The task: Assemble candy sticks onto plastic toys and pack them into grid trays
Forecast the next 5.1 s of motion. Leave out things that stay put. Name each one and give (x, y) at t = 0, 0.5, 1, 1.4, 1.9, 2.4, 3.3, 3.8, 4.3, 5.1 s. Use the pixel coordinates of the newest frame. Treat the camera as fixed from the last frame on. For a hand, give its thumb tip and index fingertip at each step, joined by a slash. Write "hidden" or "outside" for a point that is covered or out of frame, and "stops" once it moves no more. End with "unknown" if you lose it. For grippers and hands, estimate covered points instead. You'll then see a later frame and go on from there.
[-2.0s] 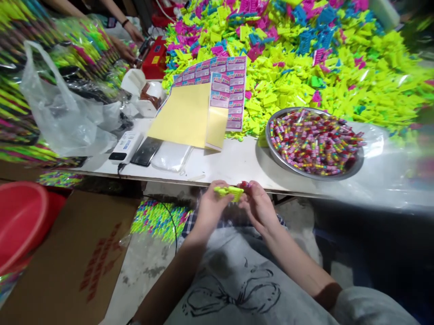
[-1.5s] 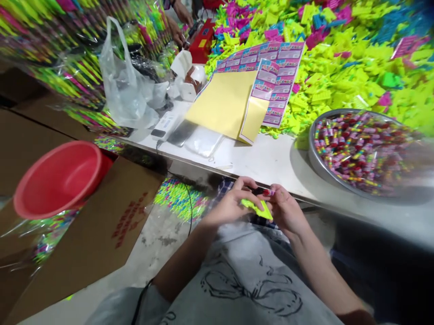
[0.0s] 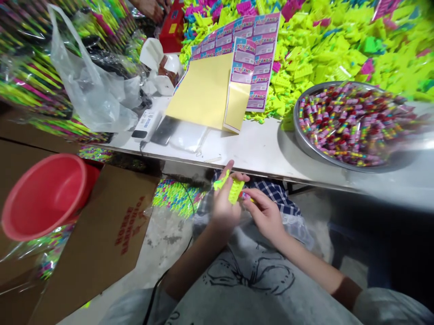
yellow plastic toy: (232, 188) (235, 190) (236, 191) (227, 190) (227, 183) (234, 152) stops
candy stick: (245, 196) (248, 199) (249, 200) (244, 200) (242, 192) (246, 161) (246, 157) stops
left hand: (230, 178)/(231, 165) (238, 179)/(240, 165) (239, 181)/(239, 167) (237, 183)/(236, 168) (237, 175)/(235, 163) (216, 165)/(205, 157) (207, 172)/(207, 166) (204, 173)/(204, 167) (197, 179)/(196, 174) (245, 176)/(245, 157)
right hand: (245, 201)/(239, 194) (250, 205)/(243, 196) (250, 206)/(243, 197) (247, 206)/(239, 197) (244, 197)/(238, 193) (245, 162)/(244, 160) (314, 113)/(308, 116) (354, 71)/(323, 88) (258, 108)/(257, 115) (270, 167)/(263, 169)

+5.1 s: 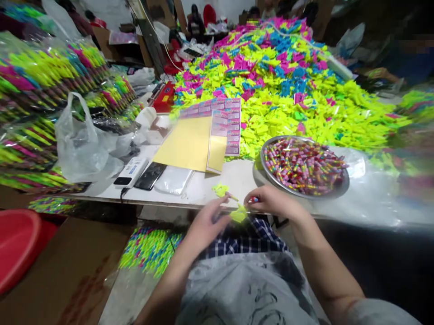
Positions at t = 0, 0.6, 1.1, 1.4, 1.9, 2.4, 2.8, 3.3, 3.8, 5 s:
yellow plastic toy: (239, 215) (224, 203) (206, 216) (209, 216) (218, 219) (210, 220) (210, 220) (219, 183) stops
candy stick: (252, 200) (240, 206) (233, 221) (227, 227) (229, 229) (228, 230) (221, 231) (229, 204) (234, 185) (234, 185)
left hand: (229, 217)/(228, 199) (229, 208)/(223, 202) (215, 209)/(216, 201) (219, 210)/(219, 206) (229, 213)/(231, 211) (229, 216)/(229, 216) (215, 212)/(223, 217) (199, 182)/(197, 173) (199, 183)/(199, 174) (197, 184)/(197, 177)
right hand: (250, 206)/(245, 208) (242, 213)/(236, 208) (234, 229)/(226, 219) (229, 232)/(221, 228) (234, 234)/(224, 237) (230, 236)/(224, 244) (223, 234)/(219, 246) (229, 181)/(231, 172) (277, 150)/(270, 147) (239, 124)/(243, 123)

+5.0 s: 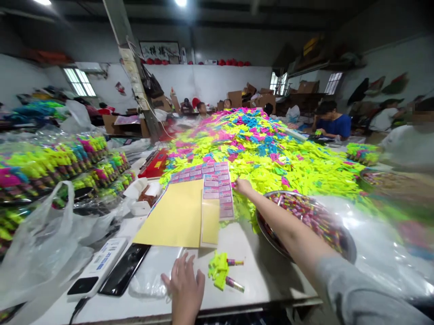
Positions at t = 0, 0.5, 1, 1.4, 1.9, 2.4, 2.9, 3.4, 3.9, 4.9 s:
pink plastic toy: hidden (246, 184) (243, 268) (254, 309) (262, 322) outside outside outside outside outside
candy stick: (234, 184) (242, 209) (262, 271) (267, 318) outside outside outside outside outside outside
right hand: (234, 187)/(237, 184) (241, 181)/(245, 180) (254, 279)/(256, 286) outside outside outside outside outside outside outside

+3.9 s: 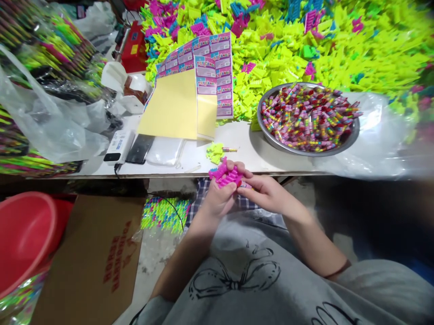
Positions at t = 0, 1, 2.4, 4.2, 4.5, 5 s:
pink plastic toy: (227, 176) (221, 177) (229, 183) (201, 156) stops
candy stick: (243, 185) (233, 188) (237, 194) (202, 161) (201, 164) (200, 168)
left hand: (242, 184)/(232, 171) (210, 164)/(225, 162) (224, 165)/(237, 174) (200, 148)/(184, 139) (193, 149)/(184, 140) (193, 152)/(186, 143)
right hand: (239, 192)/(233, 194) (236, 186)/(227, 195) (236, 198)/(228, 202) (276, 132)/(275, 129) (256, 103)/(253, 100) (228, 110)/(229, 104)

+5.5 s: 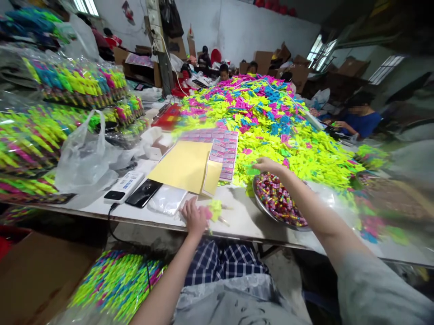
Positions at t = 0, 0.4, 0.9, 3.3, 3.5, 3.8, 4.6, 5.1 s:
green plastic toy: (253, 171) (280, 185) (284, 184) (224, 243) (226, 247) (231, 247) (229, 254) (229, 244)
candy stick: hidden hidden hidden hidden (287, 244) (254, 239) (271, 228) (265, 252)
left hand: (201, 207)/(197, 198) (201, 206)/(198, 197) (202, 206)/(198, 196) (223, 237)/(226, 227) (225, 235)/(228, 225) (231, 237)/(232, 227) (230, 244)/(235, 237) (228, 234)/(233, 228)
right hand: (253, 167)/(256, 169) (283, 183)/(283, 177) (291, 182)/(291, 181) unknown

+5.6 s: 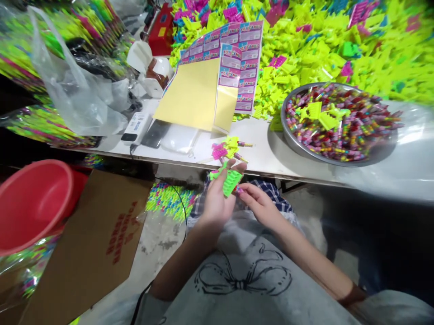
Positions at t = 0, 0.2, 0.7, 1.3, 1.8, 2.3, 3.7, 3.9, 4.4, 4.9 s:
green plastic toy: (229, 180) (233, 178) (235, 181) (233, 176) (229, 174) (223, 174) (225, 136) stops
candy stick: (239, 190) (247, 190) (248, 196) (246, 191) (242, 187) (232, 185) (237, 144) stops
yellow plastic toy: (311, 111) (311, 111) (311, 111) (311, 111) (311, 111) (311, 111) (311, 111) (311, 111) (308, 110) (236, 161)
candy stick: hidden hidden hidden hidden hidden hidden hidden hidden (331, 112) (255, 169)
left hand: (226, 167)/(233, 160) (232, 166)/(239, 161) (239, 170)/(242, 170) (243, 170)/(243, 170) (237, 168)/(240, 168) (231, 168)/(238, 166) (224, 173)/(220, 161) (224, 171)/(222, 159) (224, 172)/(222, 161) (241, 163)/(238, 163)
right hand: (241, 193)/(235, 190) (244, 194)/(242, 187) (247, 201)/(239, 187) (248, 199)/(242, 184) (242, 192)/(235, 182) (232, 190)/(227, 184) (312, 130)/(303, 129) (328, 118)/(321, 116) (313, 118)/(309, 115) (259, 170)/(248, 169)

